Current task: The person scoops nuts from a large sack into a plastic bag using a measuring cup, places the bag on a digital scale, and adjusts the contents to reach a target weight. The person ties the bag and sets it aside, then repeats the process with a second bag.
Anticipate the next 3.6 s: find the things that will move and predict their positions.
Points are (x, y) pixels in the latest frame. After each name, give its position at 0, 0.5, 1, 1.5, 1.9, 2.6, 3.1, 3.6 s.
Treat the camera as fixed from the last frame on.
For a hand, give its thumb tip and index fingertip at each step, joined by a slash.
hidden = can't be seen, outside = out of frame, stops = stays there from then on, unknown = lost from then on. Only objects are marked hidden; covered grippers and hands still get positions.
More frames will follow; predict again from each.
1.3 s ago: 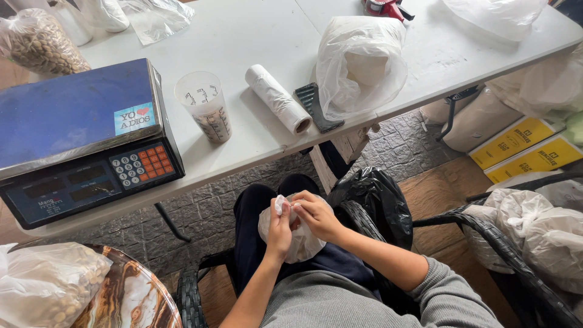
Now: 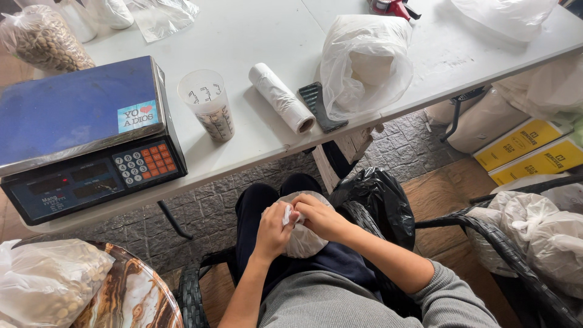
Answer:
left hand: (299, 214)/(292, 214) (293, 212)/(285, 218) (294, 206)/(290, 216) (297, 213)/(294, 218) (293, 213)/(291, 226) (272, 209)/(267, 219) (283, 206)/(278, 225) (281, 210)/(273, 225)
right hand: (299, 221)/(299, 218) (294, 223)/(294, 213) (295, 215)/(299, 216) (292, 222)/(298, 212) (293, 219)/(293, 220) (307, 216)/(302, 217) (304, 209)/(300, 211) (311, 214)/(309, 217)

